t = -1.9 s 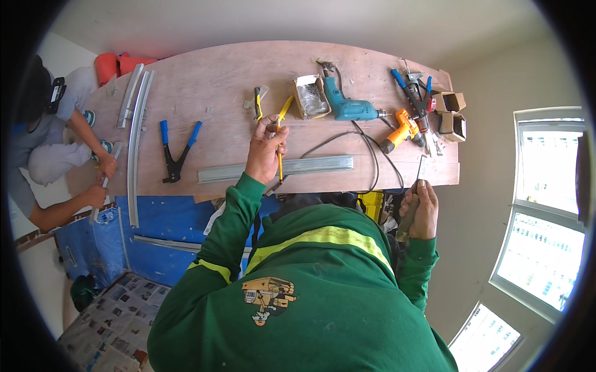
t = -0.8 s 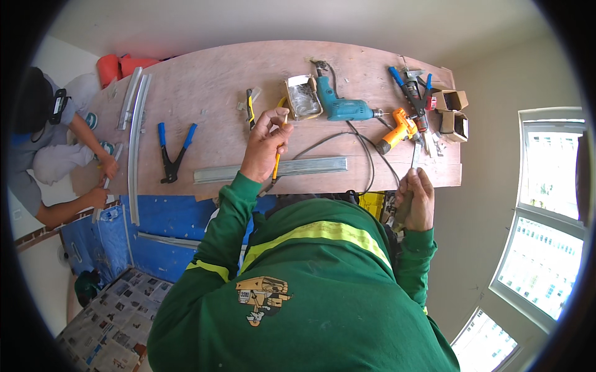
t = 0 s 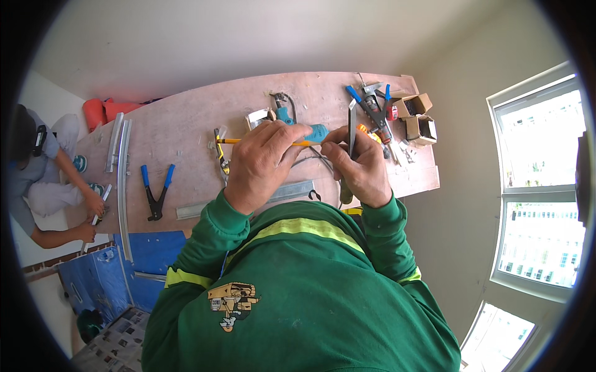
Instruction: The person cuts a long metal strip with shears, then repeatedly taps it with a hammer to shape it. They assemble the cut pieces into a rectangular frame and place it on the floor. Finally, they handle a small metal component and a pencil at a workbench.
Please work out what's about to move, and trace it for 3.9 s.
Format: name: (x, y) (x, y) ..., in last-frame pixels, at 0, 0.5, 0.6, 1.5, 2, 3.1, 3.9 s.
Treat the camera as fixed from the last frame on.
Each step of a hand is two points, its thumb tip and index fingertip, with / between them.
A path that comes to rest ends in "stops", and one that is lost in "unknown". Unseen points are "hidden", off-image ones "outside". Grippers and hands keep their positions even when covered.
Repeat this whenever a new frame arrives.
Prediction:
yellow pencil: (266, 142) (261, 130) (258, 129) (180, 155) (168, 159) stops
metal try square: (351, 149) (348, 138) (344, 138) (346, 193) (378, 201) (396, 173) (345, 150)
left hand: (297, 146)/(306, 129) (296, 141)/(299, 122) (292, 138)/(296, 120) (175, 148)/(171, 140) (245, 189)/(238, 176) (352, 165)/(344, 160) (315, 141)/(319, 139)
right hand: (328, 147)/(327, 146) (326, 142)/(325, 139) (323, 142)/(323, 138) (342, 184)/(344, 180) (380, 194)/(382, 188) (392, 180)/(398, 176) (358, 167)/(356, 159)

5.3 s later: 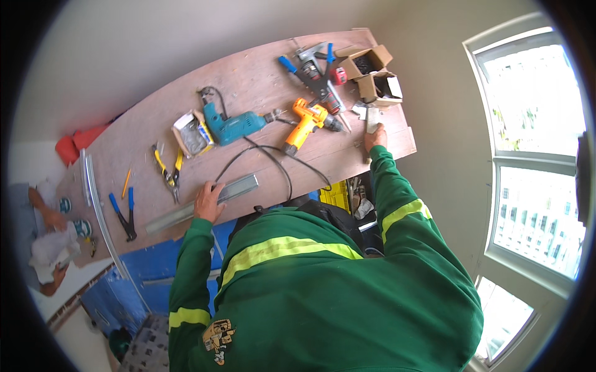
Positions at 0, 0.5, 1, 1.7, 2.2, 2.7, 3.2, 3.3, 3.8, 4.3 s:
wide galvanized metal channel: (203, 204) (179, 198) (179, 227) (216, 212) (215, 211) (215, 214) (221, 199) (220, 201) (220, 200) (214, 209)
left hand: (224, 207)/(221, 185) (189, 198)/(180, 177) (191, 212)/(194, 187) (250, 199)/(238, 176) (247, 197)/(237, 175) (241, 205)/(232, 182) (234, 207)/(228, 181) (233, 206)/(227, 181) (229, 205)/(223, 181) (232, 191)/(221, 171)
right hand: (369, 133)/(377, 126) (364, 145)/(383, 135) (359, 131)/(378, 121) (333, 150)/(344, 130) (319, 162)/(329, 141) (305, 187)/(317, 166) (304, 192)/(320, 178) (306, 190)/(322, 178) (315, 182)/(327, 175) (324, 175)/(333, 171)

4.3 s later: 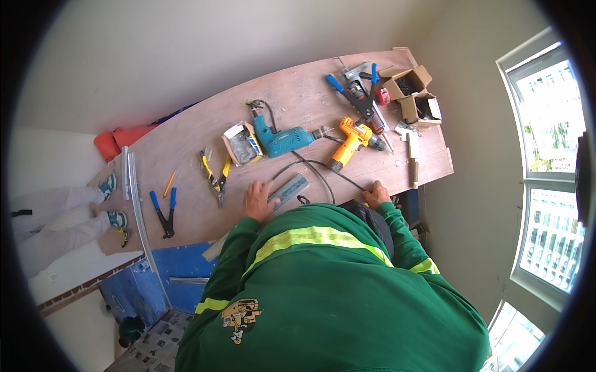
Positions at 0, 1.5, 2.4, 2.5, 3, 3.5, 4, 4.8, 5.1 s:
wide galvanized metal channel: (256, 216) (256, 216) (262, 214) (266, 218) (278, 240) (258, 268) (267, 247) (252, 187) (253, 188)
left hand: (276, 202)/(267, 181) (245, 195)/(230, 180) (264, 226)/(256, 209) (268, 229)/(260, 214) (284, 257)/(276, 236) (251, 282)/(247, 268) (251, 264)/(252, 246) (241, 215)/(235, 201) (247, 214)/(237, 201)
right hand: (365, 192)/(374, 189) (369, 194)/(383, 183) (374, 206)/(384, 185) (375, 209)/(386, 192) (328, 202)/(325, 193) (361, 279)/(362, 277) (334, 300)/(334, 298) (322, 293)/(321, 293) (329, 291)/(328, 290)

